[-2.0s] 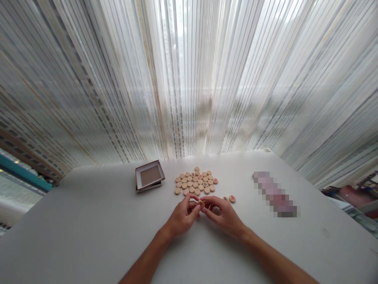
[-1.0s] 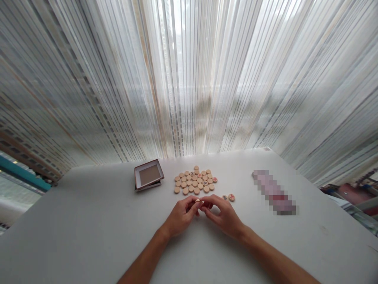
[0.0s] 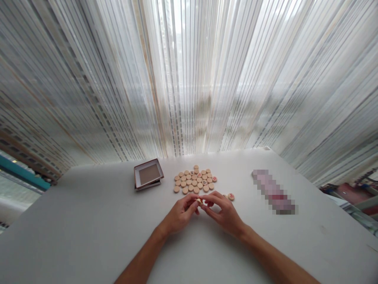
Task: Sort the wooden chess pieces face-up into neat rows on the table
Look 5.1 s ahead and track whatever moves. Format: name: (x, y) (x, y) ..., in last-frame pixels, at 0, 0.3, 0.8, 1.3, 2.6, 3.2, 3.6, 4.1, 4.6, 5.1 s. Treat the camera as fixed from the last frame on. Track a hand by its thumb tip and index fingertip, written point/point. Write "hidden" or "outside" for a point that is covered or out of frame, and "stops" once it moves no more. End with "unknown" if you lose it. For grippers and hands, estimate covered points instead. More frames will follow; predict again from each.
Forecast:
round wooden chess piece, red character: (199, 201) (199, 201) (201, 206) (202, 206) (201, 207) (201, 210) (202, 207) (203, 206) (202, 206) (217, 191)
left hand: (200, 203)/(203, 201) (201, 204)/(200, 201) (202, 204)/(205, 202) (205, 211)/(205, 204) (203, 210)/(204, 206) (201, 207)/(202, 205) stops
right hand: (204, 206)/(200, 197) (203, 207)/(200, 198) (201, 211)/(199, 201) (202, 211)/(200, 204) (203, 213)/(200, 207) (203, 213)/(201, 208) (204, 212)/(202, 206) (204, 212)/(200, 205) (205, 210)/(199, 202) (220, 196)/(218, 193)

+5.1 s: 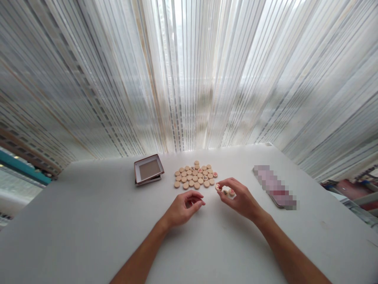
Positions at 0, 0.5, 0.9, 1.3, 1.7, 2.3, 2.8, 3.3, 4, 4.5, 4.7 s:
round wooden chess piece, red character: (218, 187) (218, 193) (218, 194) (218, 195) (218, 195) (218, 195) hidden hidden hidden hidden hidden
round wooden chess piece, red character: (215, 174) (215, 174) (215, 174) (215, 174) (218, 174) (232, 178) (203, 198) (202, 199) (201, 198) (201, 201) (202, 201)
right hand: (221, 192)/(219, 189) (220, 197)/(217, 194) (218, 199)/(217, 195) (220, 184)/(218, 173) (224, 180)/(218, 174) (231, 176)/(232, 176) (209, 202)/(202, 193) (205, 205)/(200, 196) (207, 203)/(199, 194) (204, 203)/(200, 198) (204, 202)/(199, 198)

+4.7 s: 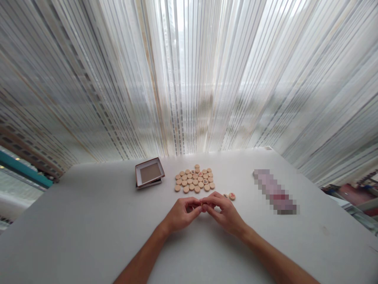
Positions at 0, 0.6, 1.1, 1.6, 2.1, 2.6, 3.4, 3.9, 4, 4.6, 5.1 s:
left hand: (204, 209)/(207, 208) (203, 207)/(206, 206) (205, 208)/(202, 210) (204, 204)/(204, 210) (204, 207)/(203, 210) (203, 204)/(203, 210) (205, 206)/(203, 212) (205, 208)/(206, 212) (205, 208)/(206, 212) (205, 210)/(205, 213) (205, 210)/(206, 216)
right hand: (205, 206)/(200, 202) (205, 207)/(199, 199) (204, 211)/(199, 204) (204, 212)/(200, 202) (204, 211)/(200, 201) (204, 211)/(200, 202) (204, 212)/(198, 203) (202, 213)/(198, 207) (202, 213)/(199, 208) (203, 213)/(200, 207) (202, 214)/(203, 210)

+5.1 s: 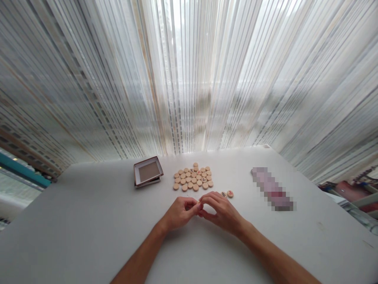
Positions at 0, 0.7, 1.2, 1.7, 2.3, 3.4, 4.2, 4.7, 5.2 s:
round wooden chess piece, red character: (201, 204) (215, 188) (212, 192) (209, 197) stops
left hand: (203, 207)/(204, 213) (202, 204)/(203, 208) (202, 205)/(203, 208) (202, 206)/(203, 209) (202, 205)/(203, 209) (202, 205)/(203, 208) (194, 202)/(200, 199) (195, 202)/(198, 192) (195, 201)/(198, 192)
right hand: (200, 211)/(201, 207) (218, 193)/(217, 190) (216, 196)/(214, 194) (212, 200)/(212, 200) (210, 201)/(209, 199) (208, 190)/(205, 181) (201, 189)/(199, 186) (202, 189)/(198, 187) (202, 186)/(200, 186)

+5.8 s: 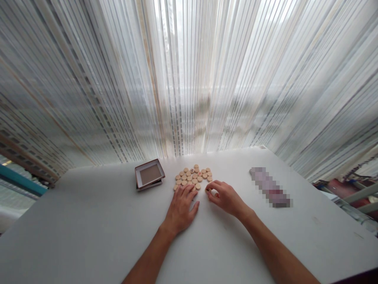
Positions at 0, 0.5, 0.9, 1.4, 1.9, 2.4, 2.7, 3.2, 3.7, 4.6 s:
round wooden chess piece, black character: (208, 189) (205, 185) (203, 191) (198, 195) (199, 197) (200, 198) (200, 199) (201, 197) (200, 200) (215, 182)
left hand: (197, 202)/(200, 193) (198, 202)/(201, 193) (196, 194)/(197, 195) (200, 197)/(201, 196) (200, 198)/(199, 198) (200, 199)/(202, 201) (199, 199)/(202, 198) (200, 198)/(202, 203) (200, 198)/(200, 208) (198, 196)/(200, 205)
right hand: (210, 193)/(207, 192) (207, 189)/(204, 187) (205, 195)/(202, 190) (200, 201)/(196, 196) (201, 203)/(197, 198) (201, 204)/(199, 201) (202, 202)/(202, 201) (198, 203)/(201, 200) (199, 204)/(200, 202) (217, 182)/(215, 181)

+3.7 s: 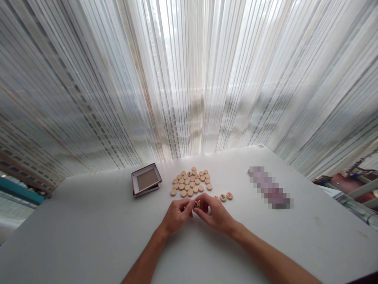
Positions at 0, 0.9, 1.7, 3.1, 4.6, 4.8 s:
round wooden chess piece, black character: (197, 204) (211, 185) (221, 177) (200, 205) (201, 202) (201, 201)
left hand: (196, 203)/(197, 213) (194, 201)/(197, 209) (195, 201)/(196, 204) (200, 209)/(200, 203) stops
right hand: (195, 209)/(196, 207) (213, 185)/(211, 184) (222, 177)/(222, 177) (201, 200)/(200, 202) (209, 202)/(208, 203) (209, 202)/(208, 203)

